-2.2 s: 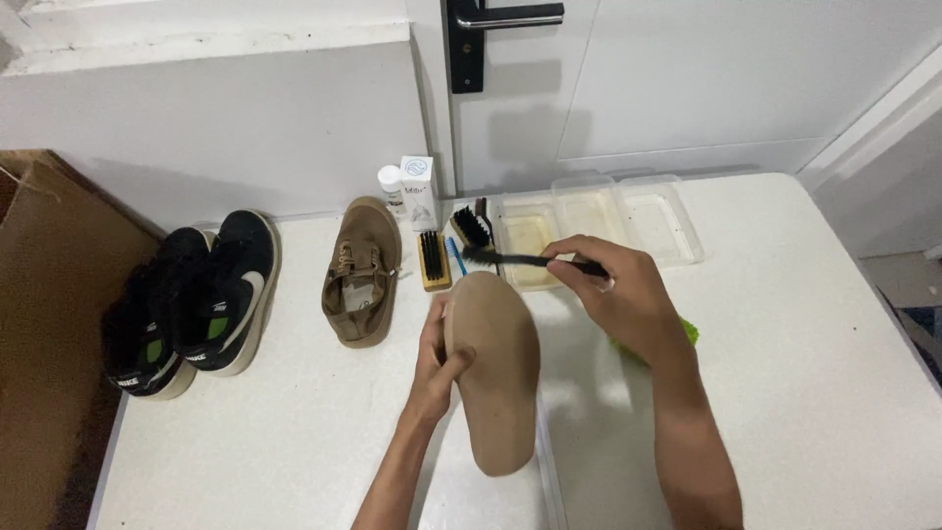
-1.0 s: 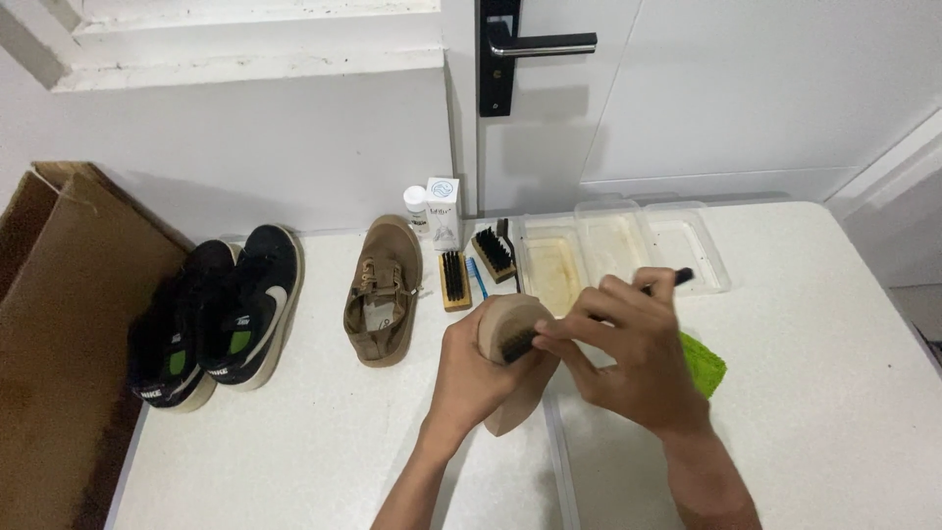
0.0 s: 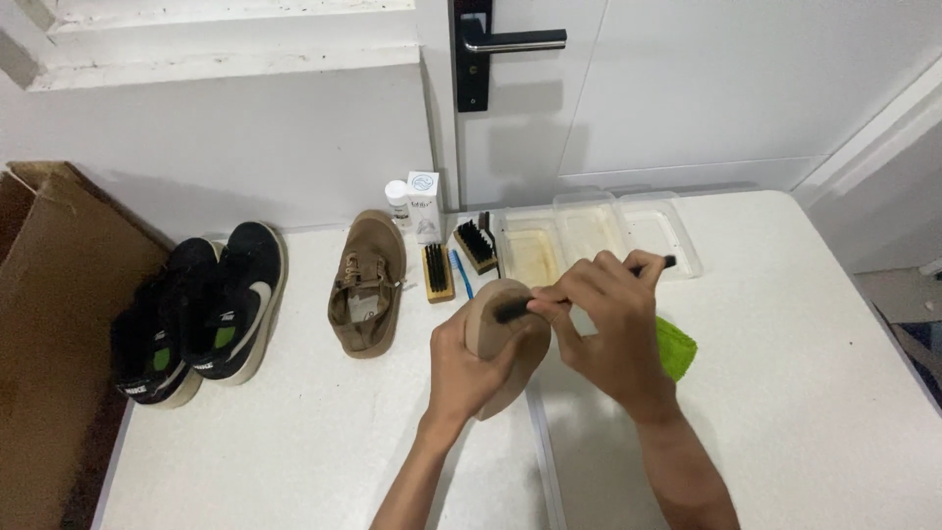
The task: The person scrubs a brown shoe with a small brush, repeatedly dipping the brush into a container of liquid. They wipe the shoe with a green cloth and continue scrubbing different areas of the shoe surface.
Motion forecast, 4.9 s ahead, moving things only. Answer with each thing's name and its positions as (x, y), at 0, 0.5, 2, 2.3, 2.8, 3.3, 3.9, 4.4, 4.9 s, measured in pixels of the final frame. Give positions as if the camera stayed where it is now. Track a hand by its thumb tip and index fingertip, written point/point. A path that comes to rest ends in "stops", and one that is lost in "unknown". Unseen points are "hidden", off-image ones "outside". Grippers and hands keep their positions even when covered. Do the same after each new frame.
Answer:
brown shoe with tan sole: (509, 346) (518, 403) (509, 399) (504, 422) (499, 508) (509, 367) (517, 399) (528, 397) (522, 403)
small black long-handled brush: (584, 287) (606, 360) (597, 367) (595, 397) (592, 496) (604, 328) (586, 330) (605, 315) (587, 328)
left hand: (526, 330)/(516, 293) (544, 386)/(529, 351) (516, 404)/(499, 370) (516, 445)/(492, 405) (512, 473)/(483, 430) (533, 357)/(493, 322) (550, 380)/(509, 342) (559, 381)/(519, 343) (555, 386)/(516, 347)
right hand: (526, 295)/(541, 304) (551, 364)/(555, 368) (536, 373)/(543, 375) (533, 411)/(541, 412) (521, 507)/(534, 492) (544, 336)/(553, 340) (533, 340)/(547, 366) (556, 323)/(563, 345) (545, 342)/(553, 365)

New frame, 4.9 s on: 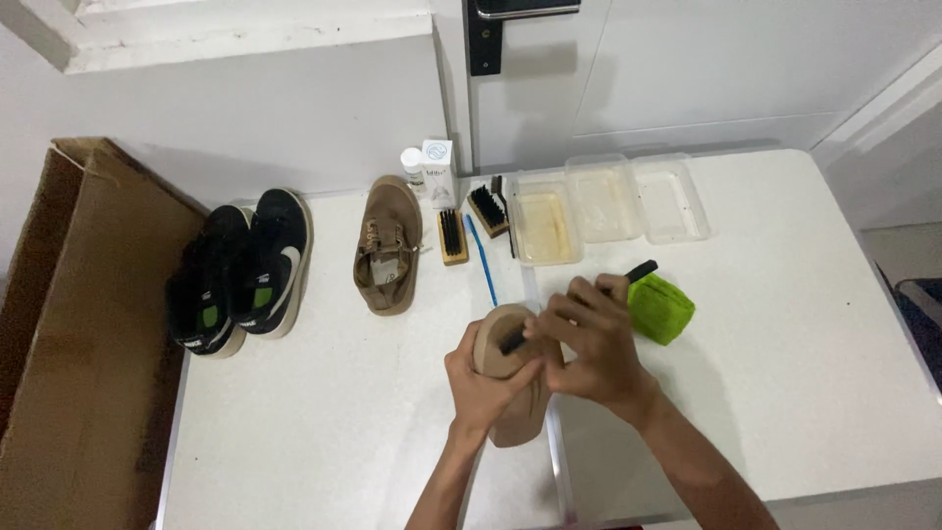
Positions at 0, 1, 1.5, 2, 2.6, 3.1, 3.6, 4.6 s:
small black long-handled brush: (578, 306) (592, 276) (589, 284) (575, 296) (582, 296) (617, 224) (573, 237) (570, 316)
left hand: (546, 359)/(510, 321) (555, 360)/(523, 314) (550, 362)/(515, 312) (551, 363)/(521, 320) (551, 362)/(520, 312) (526, 348)/(493, 314) stops
right hand: (536, 319)/(543, 342) (545, 291)/(557, 315) (543, 303)/(551, 324) (530, 318)/(540, 334) (539, 318)/(544, 331) (606, 216)/(596, 199) (563, 233)/(552, 221) (522, 338)/(533, 340)

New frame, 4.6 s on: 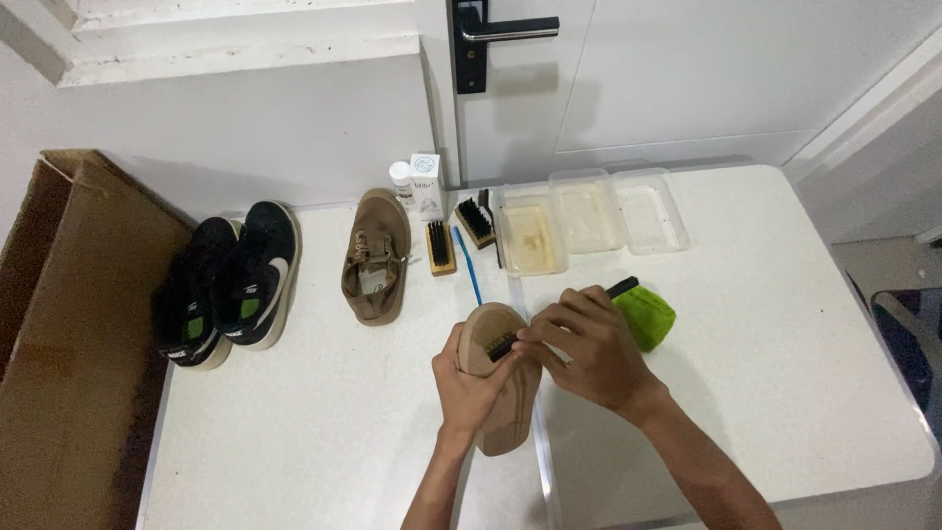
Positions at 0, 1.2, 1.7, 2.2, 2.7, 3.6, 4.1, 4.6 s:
brown shoe with tan sole: (500, 377) (503, 378) (506, 378) (501, 373) (489, 362) (495, 362) (492, 355) (481, 345)
small black long-handled brush: (562, 317) (553, 308) (563, 310) (588, 286) (683, 315) (535, 307) (540, 378) (555, 417)
green cloth: (642, 317) (642, 317) (642, 317) (642, 317) (633, 318) (489, 294) (500, 345) (511, 407)
left hand: (525, 351)/(495, 324) (523, 353)/(498, 323) (527, 351)/(503, 316) (496, 333)/(492, 328) (426, 307)/(479, 310) (448, 304)/(484, 322) (445, 306)/(481, 312) (426, 306)/(462, 294)
right hand: (516, 339)/(527, 341) (503, 324)/(522, 331) (512, 316)/(531, 334) (547, 300)/(562, 279) (653, 343)/(648, 292) (504, 310)/(489, 280) (498, 353)/(487, 328) (540, 427)/(495, 395)

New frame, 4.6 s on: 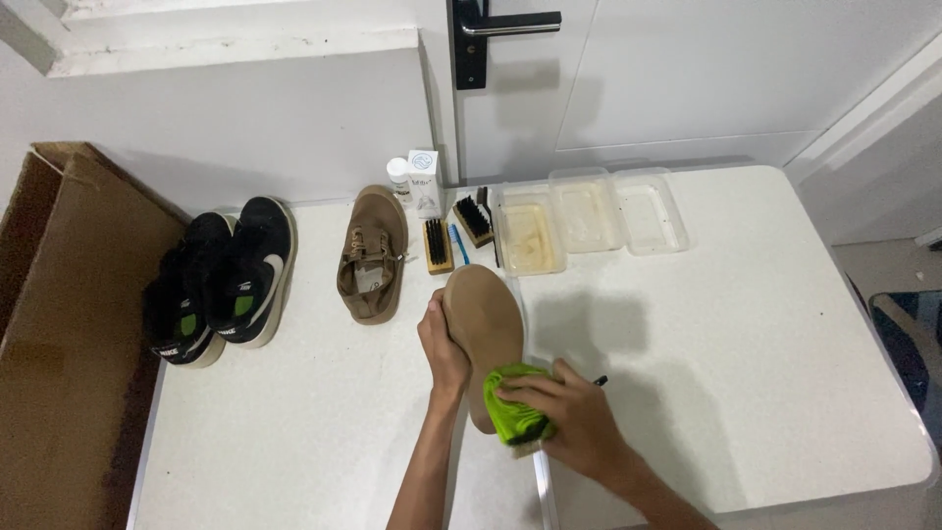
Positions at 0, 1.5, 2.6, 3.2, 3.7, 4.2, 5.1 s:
brown shoe with tan sole: (486, 342) (461, 324) (465, 327) (466, 328) (471, 329) (477, 331) (486, 350)
small black long-handled brush: (559, 414) (524, 424) (544, 399) (570, 407) (525, 481) (600, 348) (556, 306)
green cloth: (517, 403) (491, 397) (505, 372) (540, 408) (508, 506) (575, 364) (575, 352)
left hand: (431, 301)/(467, 290) (406, 289)/(425, 269) (426, 291)/(439, 286) (416, 292)/(433, 286) (424, 287)/(444, 286) (417, 290)/(453, 271) (498, 323)/(464, 297)
right hand: (544, 424)/(500, 392) (515, 405)/(472, 399) (515, 403)/(507, 365) (546, 424)/(526, 393) (519, 515)/(493, 491) (577, 371)/(571, 330) (520, 307)/(524, 316)

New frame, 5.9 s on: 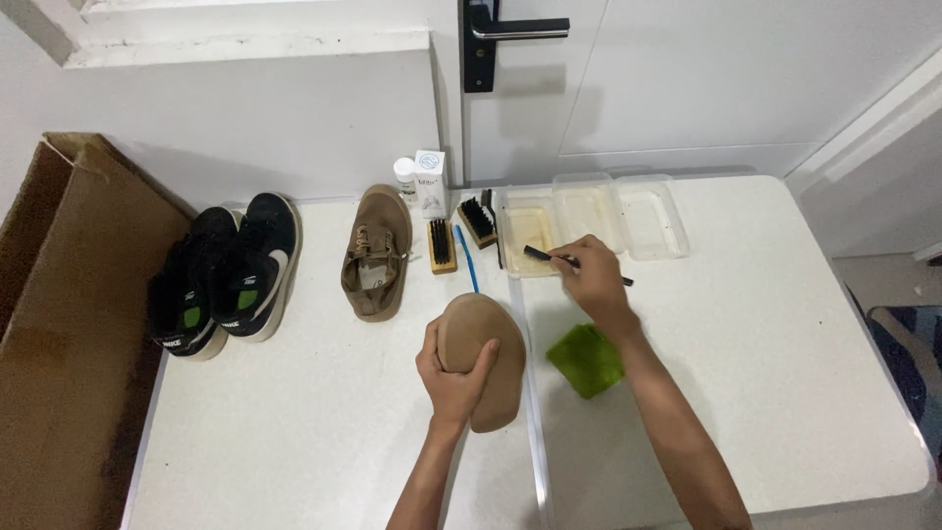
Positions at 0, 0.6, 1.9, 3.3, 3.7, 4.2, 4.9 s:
brown shoe with tan sole: (487, 361) (484, 360) (511, 372) (506, 368) (499, 367) (501, 367) (507, 368)
small black long-handled brush: (578, 266) (578, 252) (575, 290) (584, 299) (576, 319) (583, 318) (567, 282)
left hand: (496, 339)/(464, 314) (495, 337)/(464, 309) (485, 317)/(494, 349) (473, 314)/(488, 344) (465, 314)/(478, 345) (473, 315)/(484, 348) (483, 317)/(486, 353)
right hand: (555, 256)/(550, 255) (543, 249)/(544, 246) (531, 291)/(562, 325) (547, 290)/(564, 331) (538, 312)/(557, 357) (548, 308)/(558, 348) (536, 270)/(551, 318)

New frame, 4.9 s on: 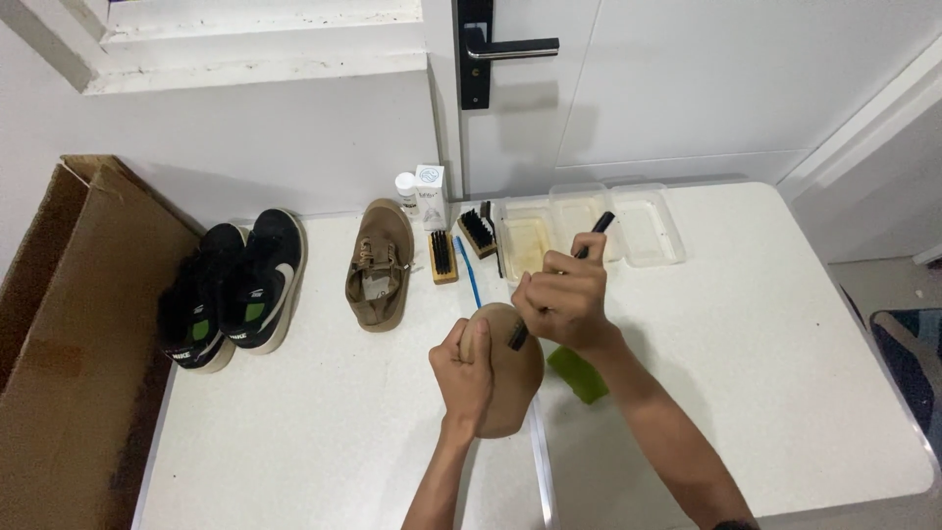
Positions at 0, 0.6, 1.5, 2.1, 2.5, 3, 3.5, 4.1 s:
small black long-handled brush: (561, 281) (546, 256) (538, 256) (557, 267) (553, 276) (559, 278) (571, 285) (572, 296)
right hand: (530, 270)/(546, 317) (514, 245)/(538, 287) (504, 252)/(532, 282) (521, 258)/(536, 299) (523, 260)/(540, 307) (526, 266)/(539, 306) (536, 271)/(549, 315) (536, 275)/(554, 324)

